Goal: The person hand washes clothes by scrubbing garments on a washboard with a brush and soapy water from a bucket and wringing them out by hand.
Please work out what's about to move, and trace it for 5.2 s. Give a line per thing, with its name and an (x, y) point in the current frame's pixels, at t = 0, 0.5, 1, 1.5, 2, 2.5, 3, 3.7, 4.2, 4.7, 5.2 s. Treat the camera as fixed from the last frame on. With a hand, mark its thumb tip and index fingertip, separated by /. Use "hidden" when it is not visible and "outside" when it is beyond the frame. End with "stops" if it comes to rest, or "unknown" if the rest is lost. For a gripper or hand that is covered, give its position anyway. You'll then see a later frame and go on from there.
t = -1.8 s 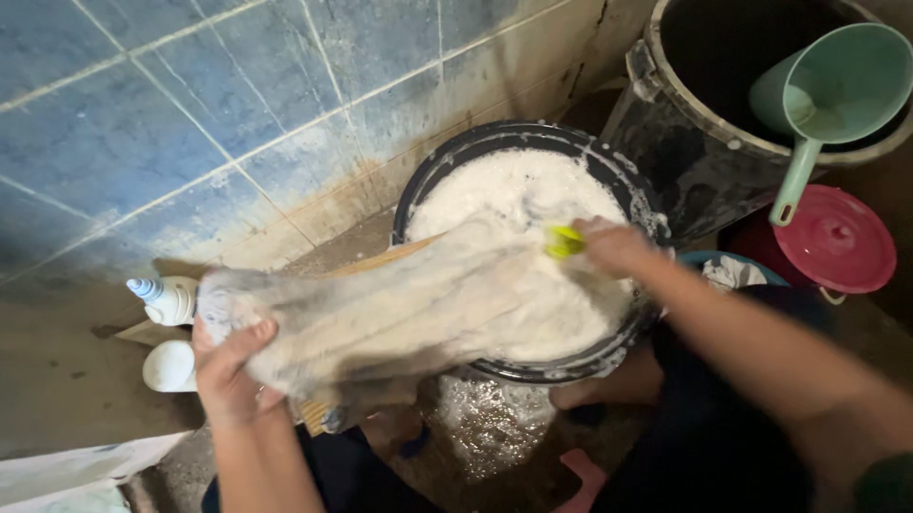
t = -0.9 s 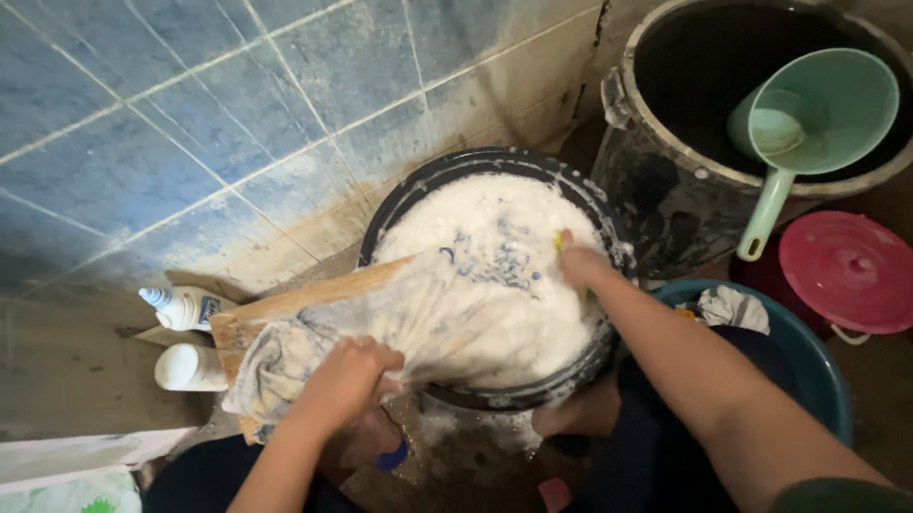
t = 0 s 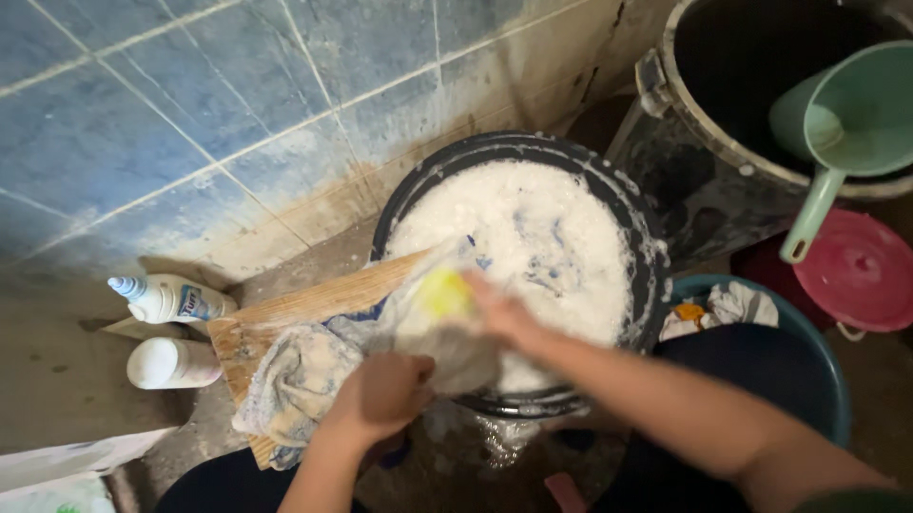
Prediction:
white garment with blue print: (392, 339) (409, 340) (521, 249) (427, 188) (534, 217) (557, 191) (545, 194) (490, 226) (510, 211) (504, 219) (506, 234)
yellow scrub brush: (445, 292) (519, 263) (786, 389) (786, 389) (786, 389) (786, 389) hidden hidden hidden hidden hidden
left hand: (427, 390)/(420, 384) (434, 389)/(434, 376) (545, 123)/(544, 112) unknown
right hand: (453, 311)/(461, 263) (503, 275)/(526, 238) (549, 342)/(523, 271) (566, 221)/(542, 213) (609, 171)/(559, 162) (676, 147)/(634, 139) (590, 180)/(526, 185) (576, 189)/(526, 191) (585, 175)/(542, 165) (573, 180)/(531, 187) (548, 188)/(504, 200)

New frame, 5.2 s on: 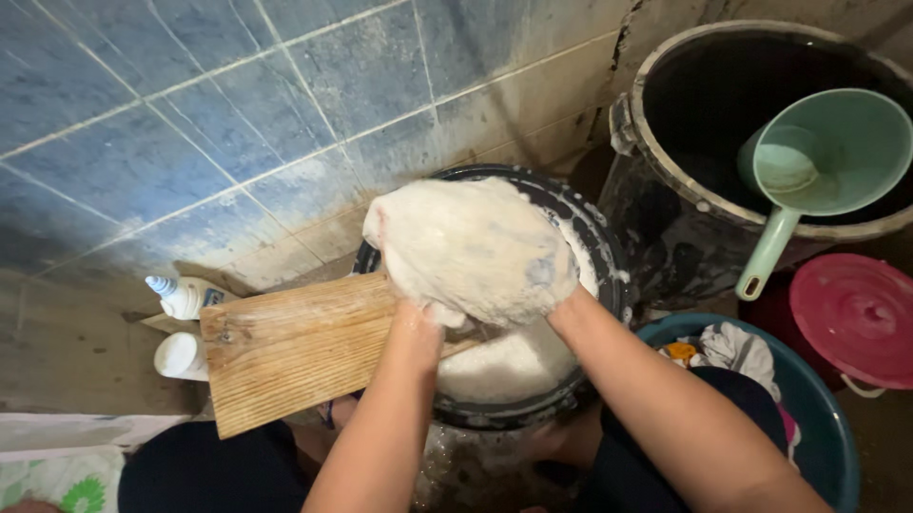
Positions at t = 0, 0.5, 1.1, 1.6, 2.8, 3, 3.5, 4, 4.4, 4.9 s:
white garment with blue print: (471, 252) (454, 266) (472, 258) (472, 278) outside (839, 433) (752, 365) stops
white and dark gray sock: hidden hidden hidden hidden hidden hidden hidden (512, 356) (448, 332) (409, 330)
left hand: (384, 210)/(440, 184) (395, 208)/(451, 187) (418, 241)/(453, 220) (464, 231)/(504, 210) (632, 272)/(638, 249) (560, 323)/(560, 322) (510, 370)/(503, 354) (501, 383)/(512, 326) (427, 383)/(416, 239) (358, 368)/(366, 286)
right hand: (506, 212)/(471, 221) (511, 208)/(471, 228) (517, 209)/(515, 200) (486, 262)/(497, 251) outside (912, 445)/outside (826, 392)/(841, 377) (548, 339)/(511, 315) (494, 364)/(478, 353) (525, 287)/(511, 263)

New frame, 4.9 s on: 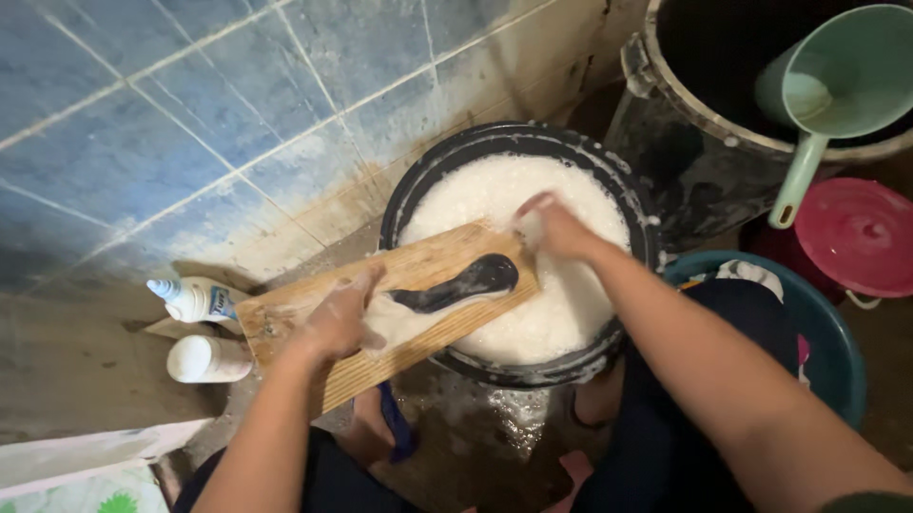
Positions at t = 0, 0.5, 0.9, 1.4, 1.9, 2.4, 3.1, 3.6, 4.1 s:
yellow scrub brush: hidden hidden (472, 276) (414, 313) (511, 255) (478, 281) (532, 265) (534, 240) (532, 217)
white and dark gray sock: (435, 296) (432, 294) (415, 314) (452, 294) (435, 310) (433, 314) (437, 303) (434, 304) (461, 299)
left hand: (389, 341)/(384, 257) (386, 341)/(388, 329) (399, 390)/(395, 353) (400, 356)/(399, 330) (391, 347)/(390, 352) (391, 358)/(385, 356) (389, 360)/(384, 353) (387, 353)/(387, 348) (434, 288)/(424, 280)
right hand: (536, 243)/(520, 220) (556, 223)/(576, 187) (481, 249)/(476, 234) (412, 347)/(431, 282) (496, 289)/(527, 244) (469, 305)/(488, 271) (512, 293)/(547, 251) (521, 244)/(543, 220) (502, 251)/(493, 249)

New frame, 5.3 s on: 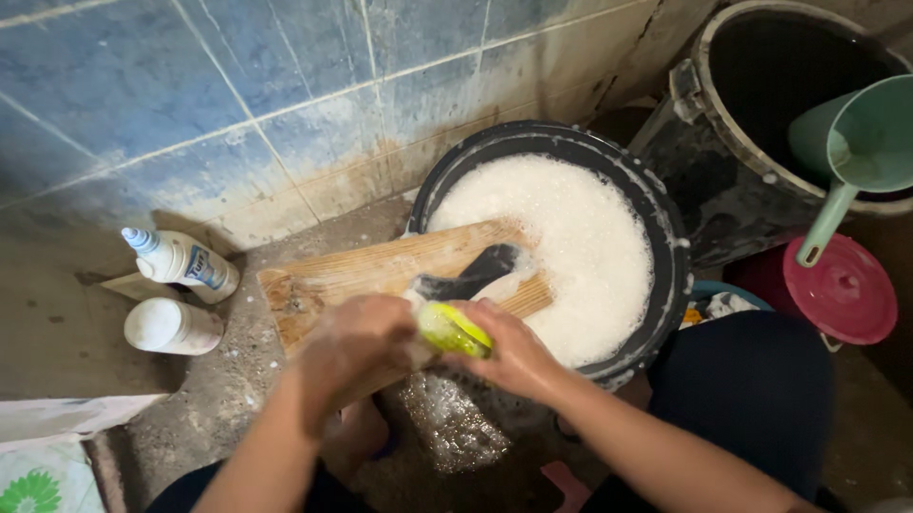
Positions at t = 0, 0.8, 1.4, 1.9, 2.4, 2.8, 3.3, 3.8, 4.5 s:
yellow scrub brush: (455, 329) (445, 281) (451, 267) (431, 291) (424, 306) (532, 283) (546, 271) (553, 269) (577, 212)
white and dark gray sock: (468, 282) (419, 310) (424, 306) (422, 317) (455, 281) (453, 288) (446, 298) (446, 293) (453, 289)
left hand: (427, 352)/(407, 339) (395, 374)/(385, 346) (402, 378)/(386, 346) (402, 384)/(394, 352) (401, 379)/(399, 347) (427, 340)/(432, 330) (386, 363)/(380, 353) (386, 350)/(393, 347) (398, 302)/(384, 264)
right hand: (452, 359)/(445, 308) (443, 295)/(462, 247) (428, 297)/(449, 247) (417, 325)/(430, 268) (426, 323)/(447, 270) (513, 281)/(529, 256) (513, 285)/(546, 252) (538, 259)/(544, 256) (582, 196)/(560, 204)

